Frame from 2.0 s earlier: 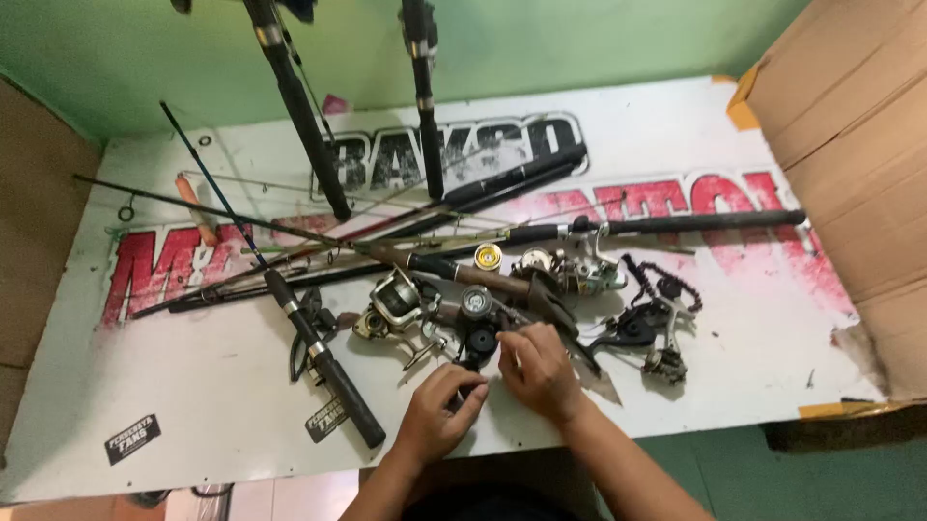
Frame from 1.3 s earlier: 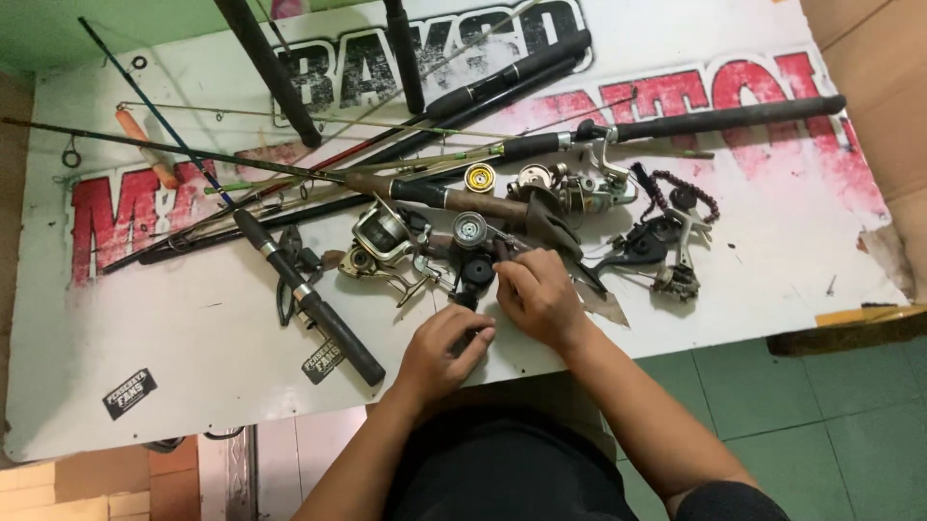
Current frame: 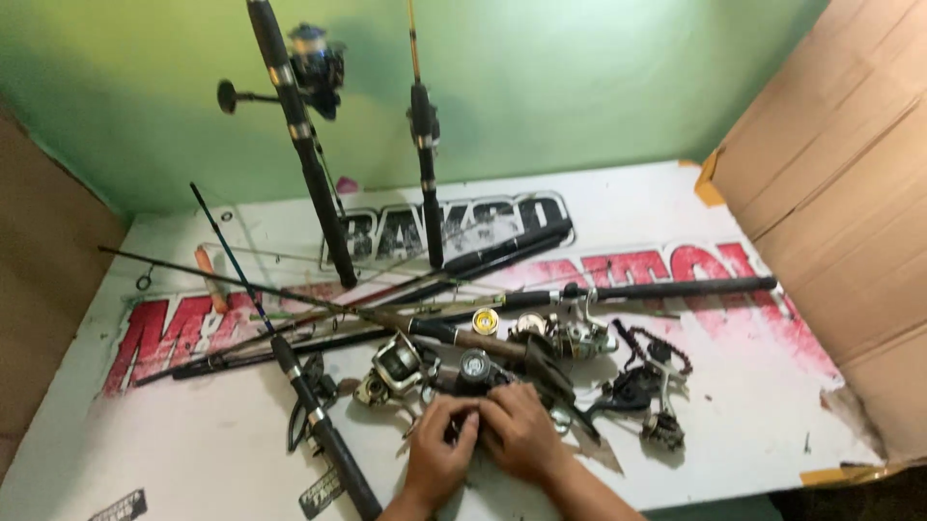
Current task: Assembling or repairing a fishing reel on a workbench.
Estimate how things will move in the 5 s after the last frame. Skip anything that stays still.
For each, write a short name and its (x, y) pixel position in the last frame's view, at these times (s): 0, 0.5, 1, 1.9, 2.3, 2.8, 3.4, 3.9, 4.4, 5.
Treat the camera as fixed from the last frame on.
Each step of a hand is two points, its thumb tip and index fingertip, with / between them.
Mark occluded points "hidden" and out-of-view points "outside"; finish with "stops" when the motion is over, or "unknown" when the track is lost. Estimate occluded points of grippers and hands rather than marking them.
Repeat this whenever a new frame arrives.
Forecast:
gray-brown rag: (547, 370) (547, 370) (547, 370) (547, 370) (547, 370) (547, 370) (544, 368) (545, 369) (502, 384) (507, 401)
left hand: (473, 421)/(476, 408) (469, 419)/(472, 405) (461, 398)/(452, 363) (479, 407)/(461, 374) (474, 402)/(466, 377) (479, 410)/(453, 369) (470, 417)/(439, 375) (466, 419)/(441, 373) (467, 425)/(447, 372) (475, 430)/(468, 380)
right hand: (478, 419)/(477, 405) (477, 436)/(475, 412) (481, 401)/(482, 377) (489, 391)/(491, 364) (478, 385)/(484, 357) (490, 408)/(487, 380) (538, 360)/(540, 356) (538, 357)/(544, 346) (496, 395)/(501, 383) (500, 410)/(491, 397)

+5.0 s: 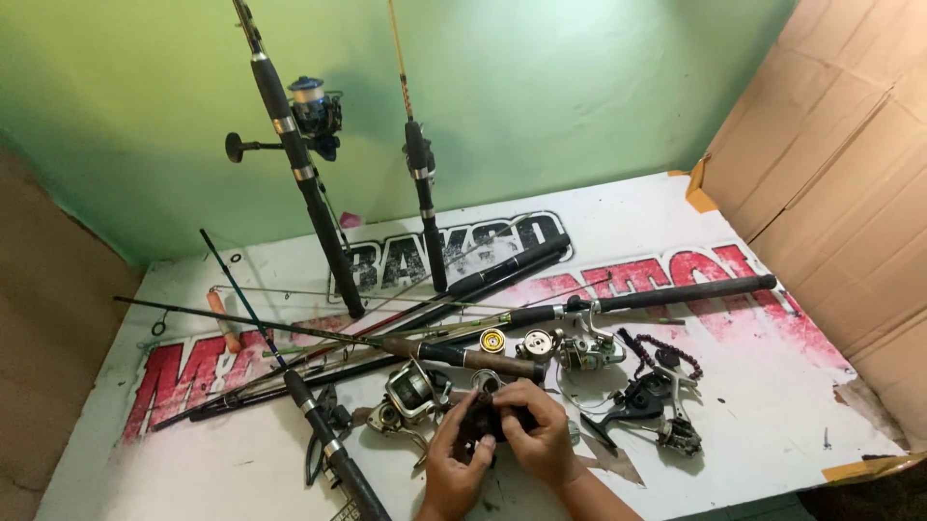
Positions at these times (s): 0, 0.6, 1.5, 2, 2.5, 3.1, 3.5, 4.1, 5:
gray-brown rag: (514, 410) (514, 410) (514, 410) (519, 407) (509, 388) (512, 405) (508, 402) (507, 403) (501, 406)
left hand: (487, 443)/(475, 394) (493, 444)/(476, 395) (494, 443)/(477, 397) (501, 443)/(488, 400) (492, 425)/(475, 386) (492, 435)/(477, 393) stops
right hand: (508, 419)/(498, 407) (505, 421)/(497, 404) (506, 414)/(499, 402) (516, 413)/(503, 405) (512, 397)/(496, 385) (505, 414)/(497, 404) stops

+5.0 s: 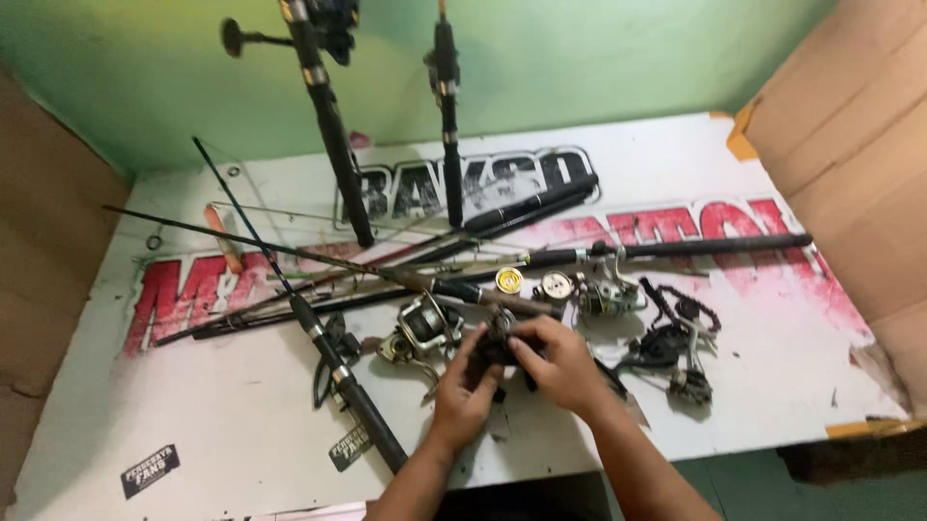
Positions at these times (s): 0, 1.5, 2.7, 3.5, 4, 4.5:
black spinning reel: (491, 350) (499, 345) (488, 340) (479, 336) stops
gray-brown rag: (519, 344) (520, 332) (511, 326) (499, 317) stops
left hand: (499, 373)/(485, 328) (504, 356)/(496, 328) (491, 348)/(485, 320) (477, 336)/(477, 306) (473, 344)/(472, 316) (474, 343)/(471, 313)
right hand: (518, 347)/(512, 336) (520, 341)/(516, 327) (513, 337)/(510, 330) (499, 328)/(494, 317) (495, 333)/(491, 329) (495, 332)/(491, 319)

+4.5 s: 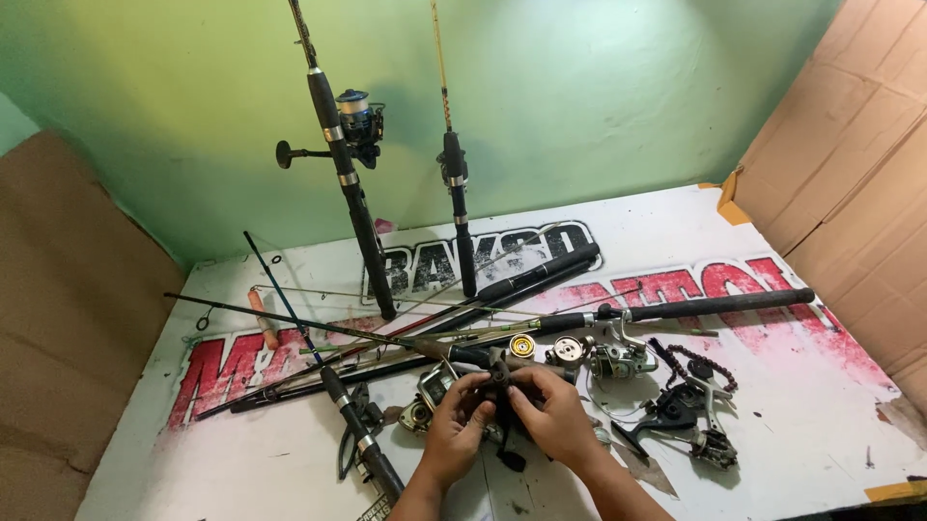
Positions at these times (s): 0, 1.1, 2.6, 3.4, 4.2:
left hand: (494, 407)/(490, 378) (495, 413)/(486, 380) (496, 416)/(479, 381) (508, 421)/(488, 389) (479, 434)/(460, 394)
right hand: (513, 396)/(509, 383) (514, 395)/(513, 388) (510, 424)/(508, 410) (510, 414)/(511, 401) (521, 418)/(520, 403)

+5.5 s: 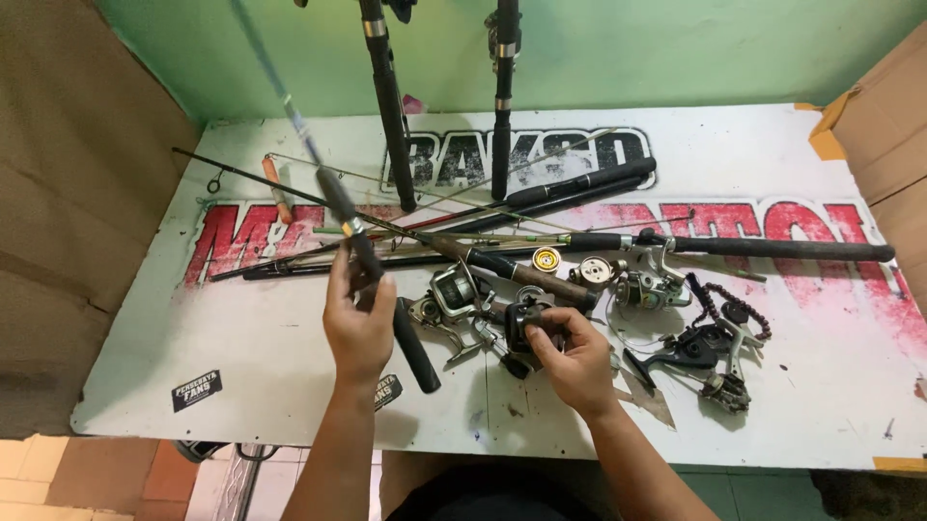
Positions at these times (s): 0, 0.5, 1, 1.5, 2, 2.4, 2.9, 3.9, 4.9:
black spinning reel: (521, 330) (526, 325) (521, 313) (517, 309) (521, 309) (518, 299) (517, 309) stops
short blue fishing rod: (353, 229) (424, 89) (462, 74) (457, 79) (457, 74) stops
gray-brown rag: (539, 316) (546, 316) (538, 305) (536, 301) (540, 300) (538, 287) (530, 299) (526, 290) (535, 291)
left hand: (389, 282)/(355, 242) (451, 152)/(420, 108) (477, 130)/(455, 100) (472, 138)/(453, 104) (472, 152)/(442, 113) (508, 288)/(505, 258) (523, 330)/(512, 284) stops
right hand: (531, 335)/(534, 323) (535, 335)/(536, 325) (526, 316)/(529, 308) (524, 312)/(525, 304) (529, 314)/(530, 304) (539, 302)/(541, 291) (527, 319)/(532, 302) (522, 326)/(521, 313) (528, 332)/(530, 325)

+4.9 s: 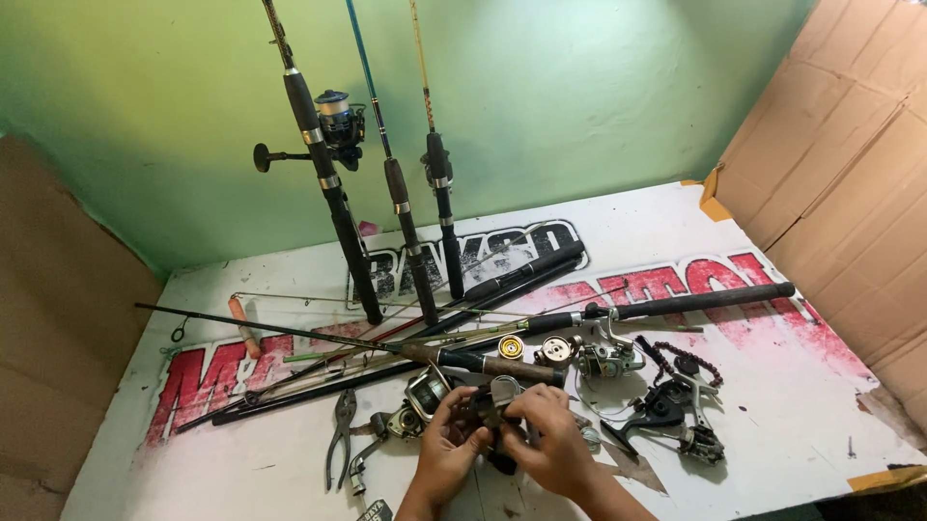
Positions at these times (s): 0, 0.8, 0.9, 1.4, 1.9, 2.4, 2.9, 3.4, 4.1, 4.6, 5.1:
right hand: (504, 433)/(504, 426) (513, 413)/(508, 399) (513, 412)/(507, 401) (517, 414)/(509, 403) (510, 415)/(503, 404) (514, 410)/(508, 393) (513, 415)/(510, 408) (510, 410)/(504, 398) (511, 414)/(507, 409) (509, 410)/(504, 400) (507, 413)/(506, 409)

